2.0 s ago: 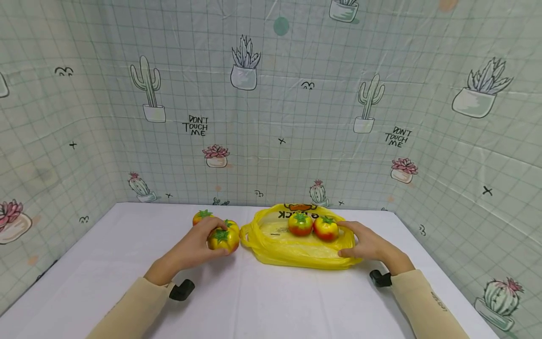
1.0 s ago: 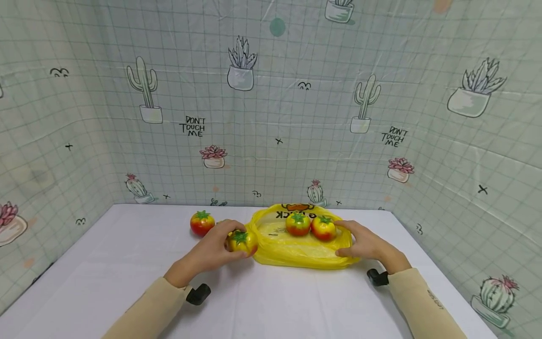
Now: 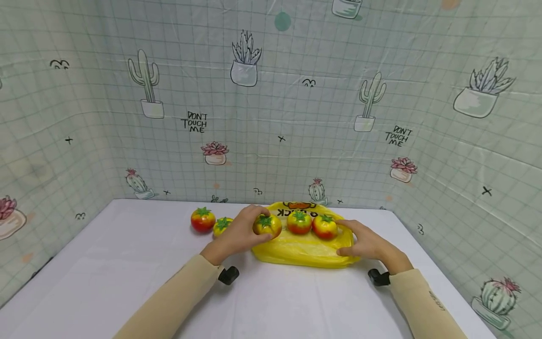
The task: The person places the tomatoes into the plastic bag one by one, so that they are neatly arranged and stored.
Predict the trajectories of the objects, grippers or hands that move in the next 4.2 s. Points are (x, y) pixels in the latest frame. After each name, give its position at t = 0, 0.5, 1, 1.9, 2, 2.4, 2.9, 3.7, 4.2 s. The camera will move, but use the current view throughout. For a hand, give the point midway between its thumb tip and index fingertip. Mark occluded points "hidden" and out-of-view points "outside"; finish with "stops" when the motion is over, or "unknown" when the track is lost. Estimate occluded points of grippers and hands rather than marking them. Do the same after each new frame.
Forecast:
yellow-red tomato with green stem: (268, 227) (273, 219) stops
left hand: (273, 225) (279, 218) stops

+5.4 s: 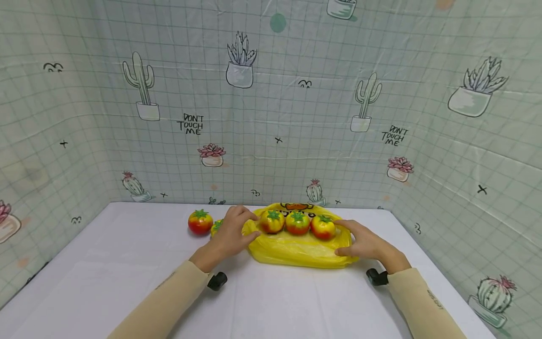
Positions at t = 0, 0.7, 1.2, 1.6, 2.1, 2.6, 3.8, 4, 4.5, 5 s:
red-yellow tomato with green stem: (201, 222) (201, 222) (201, 222) (201, 222) (202, 222) (202, 223) (200, 223) (200, 221) (208, 213) (224, 214)
left hand: (261, 227) (236, 222) (221, 215) (215, 214) (209, 214) (208, 217) (206, 219) (206, 216) (214, 210) (231, 213)

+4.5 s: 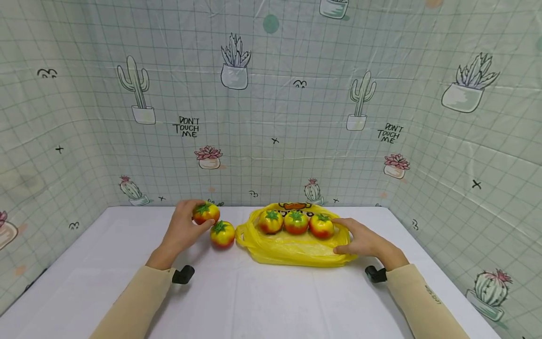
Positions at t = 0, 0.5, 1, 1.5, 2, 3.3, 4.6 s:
red-yellow tomato with green stem: (206, 215) (222, 215) (239, 220) (270, 224) (291, 230) (310, 239) (312, 241)
left hand: (212, 212) (229, 214) (247, 219) (276, 223) (296, 228) (315, 237) (316, 235)

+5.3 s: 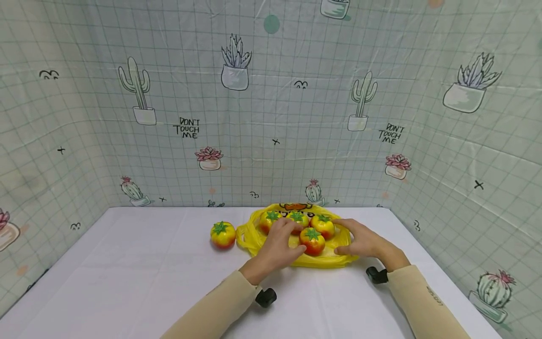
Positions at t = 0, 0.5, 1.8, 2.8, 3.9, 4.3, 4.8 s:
yellow-red tomato with green stem: (224, 235) (224, 235) (224, 235) (223, 235) (229, 224) (246, 221) (268, 225)
left hand: (305, 237) (292, 242) (233, 224) (230, 230) (236, 222) (253, 219) (275, 223)

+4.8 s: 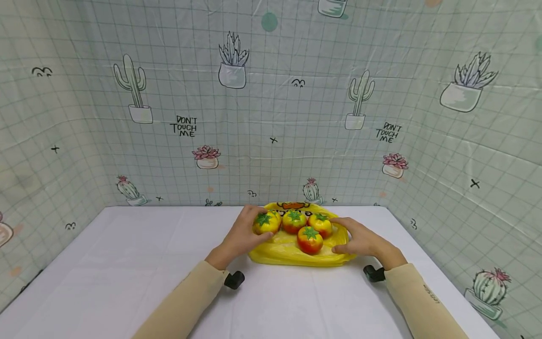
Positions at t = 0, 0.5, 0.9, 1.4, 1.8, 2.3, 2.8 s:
yellow-red tomato with green stem: (266, 224) (281, 231) (284, 235) stops
left hand: (273, 222) (287, 227) (290, 230) stops

